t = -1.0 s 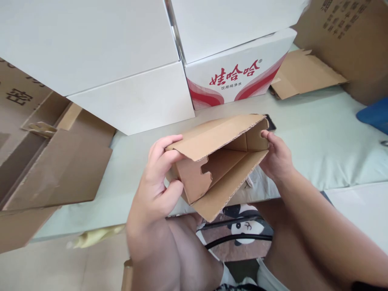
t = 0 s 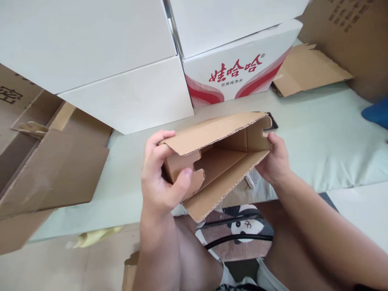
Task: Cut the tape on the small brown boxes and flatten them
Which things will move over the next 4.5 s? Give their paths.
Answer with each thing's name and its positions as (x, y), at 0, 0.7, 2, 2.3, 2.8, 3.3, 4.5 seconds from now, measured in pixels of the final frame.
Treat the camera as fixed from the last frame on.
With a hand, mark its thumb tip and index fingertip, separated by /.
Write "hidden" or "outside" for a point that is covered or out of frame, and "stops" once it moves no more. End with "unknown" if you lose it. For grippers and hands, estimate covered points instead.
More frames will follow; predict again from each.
small brown cardboard box: (217, 158) (197, 141) (188, 138) (193, 135) (205, 135) (201, 133) (196, 139)
white utility knife: (249, 180) (249, 180) (235, 154) (215, 180) (211, 178) (225, 161) (243, 152)
left hand: (182, 166)/(183, 154) (162, 158)/(156, 142) (158, 147)/(149, 140) (169, 147)/(156, 139) (178, 154)/(168, 139) (175, 152)/(164, 140) (163, 145)/(153, 140)
right hand: (266, 129)/(247, 136) (247, 150)/(248, 145) (236, 154)/(234, 163) (214, 181)/(215, 188) (211, 179)/(212, 183) (226, 162)/(226, 165) (242, 155)/(235, 144)

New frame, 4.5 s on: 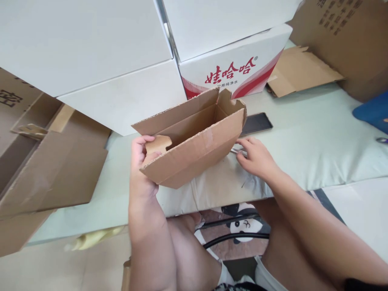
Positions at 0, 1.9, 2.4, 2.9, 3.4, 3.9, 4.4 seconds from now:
small brown cardboard box: (191, 139) (203, 143) (202, 145) (203, 145) (214, 149) (213, 153) (210, 160)
white utility knife: (238, 151) (247, 154) stops
left hand: (159, 145)/(150, 141) (168, 154)/(164, 143) (167, 156)/(164, 145) (169, 158)/(165, 145) (176, 161)/(180, 145) (181, 159)/(183, 146) (163, 164)/(170, 146)
right hand: (238, 154)/(231, 144) (231, 160)/(241, 123) (229, 164)/(243, 126) (226, 168)/(233, 127) (230, 169)/(243, 145) (235, 171)/(243, 155) (254, 178)/(269, 144)

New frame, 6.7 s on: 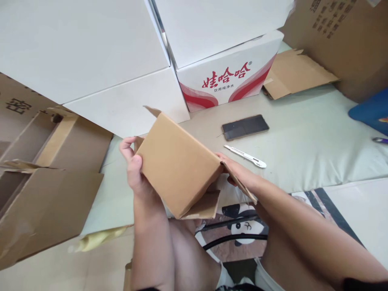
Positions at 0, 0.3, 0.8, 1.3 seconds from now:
small brown cardboard box: (181, 166) (180, 177) stops
left hand: (140, 155)/(136, 141) (136, 153)/(138, 142) (138, 152)/(143, 146) (133, 154)/(140, 146)
right hand: (214, 157)/(205, 156) (216, 162)/(210, 160) (232, 152)/(232, 145) (238, 152)/(243, 142)

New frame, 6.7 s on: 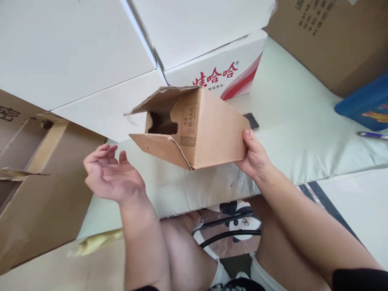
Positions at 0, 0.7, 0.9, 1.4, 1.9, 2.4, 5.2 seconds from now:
small brown cardboard box: (200, 129) (191, 147) (150, 121) (155, 133) (156, 121) (179, 130) (188, 135)
left hand: (101, 160)/(106, 151) (165, 179)/(138, 173) (106, 171)/(116, 151) (110, 168)/(127, 139) (116, 148)/(138, 140) (142, 140)/(159, 139) (141, 145)/(145, 144)
right hand: (245, 129)/(236, 126) (243, 131)/(224, 136) unknown

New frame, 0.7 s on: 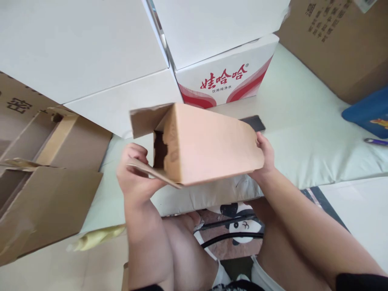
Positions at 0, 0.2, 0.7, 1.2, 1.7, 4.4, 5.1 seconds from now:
small brown cardboard box: (200, 145) (164, 117) (167, 129) (168, 118) (188, 128) (196, 134) (216, 136)
left hand: (176, 175)/(149, 168) (124, 163)/(130, 145) (126, 161)/(139, 134) (129, 143)/(147, 136) (152, 136)/(167, 137) (151, 141)/(154, 141) (173, 151)/(170, 146)

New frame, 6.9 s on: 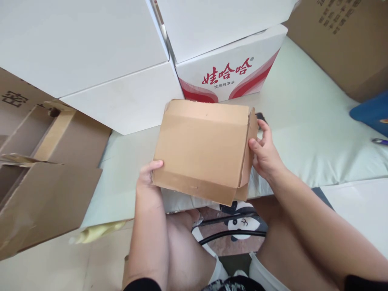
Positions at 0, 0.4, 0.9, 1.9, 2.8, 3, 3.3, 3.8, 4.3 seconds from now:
small brown cardboard box: (204, 150) (198, 153) (200, 150) (200, 135) (198, 142) (191, 137) (191, 125) (191, 126) (191, 131)
left hand: (159, 160)/(166, 149) (146, 168)/(155, 141) (141, 162)/(150, 142) (161, 156)/(164, 138) (161, 143)/(165, 141) (160, 141)/(166, 136) (159, 148)/(161, 125) (185, 148)/(181, 135) (169, 144)/(171, 137)
right hand: (248, 139)/(258, 121) (249, 139)/(247, 126) (250, 142)/(235, 140) (245, 132)/(237, 133) (233, 163)/(242, 127) (226, 165)/(215, 147) (221, 168)/(206, 148) (220, 164)/(211, 149) (221, 162)/(218, 148)

